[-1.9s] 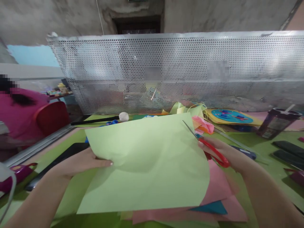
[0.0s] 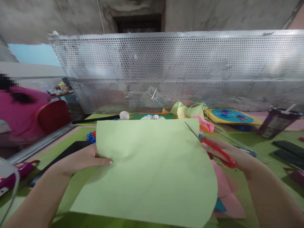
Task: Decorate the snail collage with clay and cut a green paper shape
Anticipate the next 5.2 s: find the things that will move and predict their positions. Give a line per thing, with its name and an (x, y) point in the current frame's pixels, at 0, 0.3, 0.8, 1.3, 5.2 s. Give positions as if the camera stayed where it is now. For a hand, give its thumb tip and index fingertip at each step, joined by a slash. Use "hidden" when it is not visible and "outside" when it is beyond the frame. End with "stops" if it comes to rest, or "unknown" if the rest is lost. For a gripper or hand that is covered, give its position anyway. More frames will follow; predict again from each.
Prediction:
light green paper sheet: (151, 168) (150, 165) (152, 159) (147, 152) hidden
red-handled scissors: (206, 142) (204, 143) (203, 140) (203, 141) (178, 154)
left hand: (113, 161)/(120, 152) (114, 158)/(120, 150) (115, 138)/(113, 143) (114, 140)/(112, 143) unknown
right hand: (198, 144)/(203, 154) (196, 147)/(204, 152) (195, 142)/(202, 151) (195, 142)/(203, 150) (181, 161)/(176, 153)

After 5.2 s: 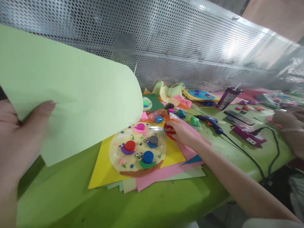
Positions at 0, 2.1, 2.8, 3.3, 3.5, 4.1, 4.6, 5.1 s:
light green paper sheet: hidden (146, 73) (150, 112) (115, 71) (118, 74) (120, 71) (123, 71) (120, 68)
red-handled scissors: (166, 129) (205, 92) (194, 107) (179, 113) (175, 116) (178, 116) stops
right hand: (169, 135)/(164, 129) (190, 89)/(192, 92) (174, 115)/(182, 109) (175, 114)/(172, 120) (171, 121)/(167, 127) (173, 115)/(170, 123) (174, 116)/(171, 125) (176, 117)/(175, 127)

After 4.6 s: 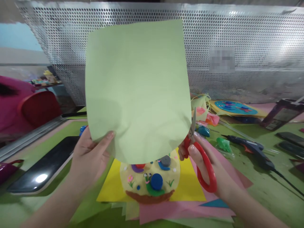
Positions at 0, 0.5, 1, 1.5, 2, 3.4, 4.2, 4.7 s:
light green paper sheet: (138, 92) (135, 89) (138, 93) (134, 88) (127, 83) (125, 71) (133, 80) (139, 93)
red-handled scissors: (193, 143) (194, 143) (198, 144) (199, 141) (199, 140) (202, 139) (203, 137) (203, 137)
left hand: (114, 130)/(106, 113) (113, 131)/(105, 114) (117, 135)/(107, 116) (123, 140)/(113, 119) (121, 137)/(112, 117) (123, 139)/(115, 118) (126, 140)/(118, 122) (126, 142)/(122, 126)
right hand: (186, 143)/(183, 152) (189, 145)/(188, 154) (193, 143)/(190, 156) (191, 141)/(191, 154) (191, 143)/(193, 154) (192, 139)/(198, 152) (194, 138)/(200, 150) (193, 136)/(201, 148)

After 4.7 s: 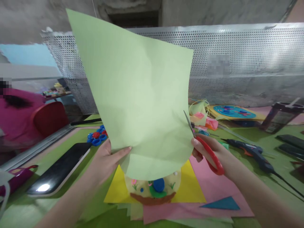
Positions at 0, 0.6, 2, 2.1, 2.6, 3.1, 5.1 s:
light green paper sheet: (142, 103) (152, 116) (161, 135) (162, 137) (163, 141) (162, 126) (161, 124)
left hand: (131, 146)/(127, 132) (133, 148)/(131, 137) (136, 155)/(132, 140) (137, 156)/(133, 141) (137, 159)/(135, 139) (130, 142)/(132, 138) (137, 149)/(138, 146)
right hand: (189, 139)/(198, 150) (192, 139)/(199, 154) (194, 140)/(207, 158) (195, 143)/(208, 159) (194, 143)/(207, 160) (188, 140)/(198, 149) unknown

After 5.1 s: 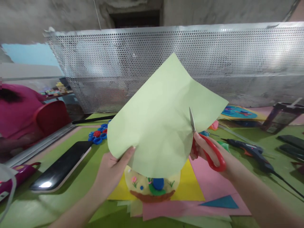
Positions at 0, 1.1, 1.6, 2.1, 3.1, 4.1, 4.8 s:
light green paper sheet: (161, 124) (166, 129) (167, 130) (170, 133) (174, 143) (158, 143) (159, 146)
red-handled scissors: hidden (201, 135) (203, 134) (205, 135) (211, 138) (200, 143) (201, 143)
left hand: (137, 147)/(138, 144) (141, 151)/(142, 149) (142, 152)/(144, 151) (142, 153)/(144, 154) (143, 159)/(143, 164) (125, 141)/(122, 155) (126, 143)/(125, 153)

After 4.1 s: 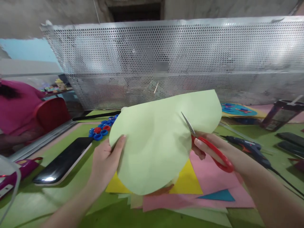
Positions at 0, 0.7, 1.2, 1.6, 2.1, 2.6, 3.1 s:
light green paper sheet: (158, 139) (159, 141) (160, 146) (162, 148) (159, 146) (162, 153) (163, 158)
red-handled scissors: (199, 139) (200, 138) (201, 138) (203, 141) (202, 140) (202, 140) (204, 142)
left hand: (125, 136)/(122, 150) (126, 138)/(125, 148) (127, 140)/(122, 155) (128, 142)/(126, 151) (127, 142)/(127, 148) (130, 144)/(125, 156) (132, 145)/(129, 157)
right hand: (193, 140)/(200, 152) (190, 142)/(196, 150) (190, 144)/(197, 150) (192, 146)/(193, 149) (191, 146)/(196, 150) (192, 143)/(197, 150) (192, 147)/(201, 152)

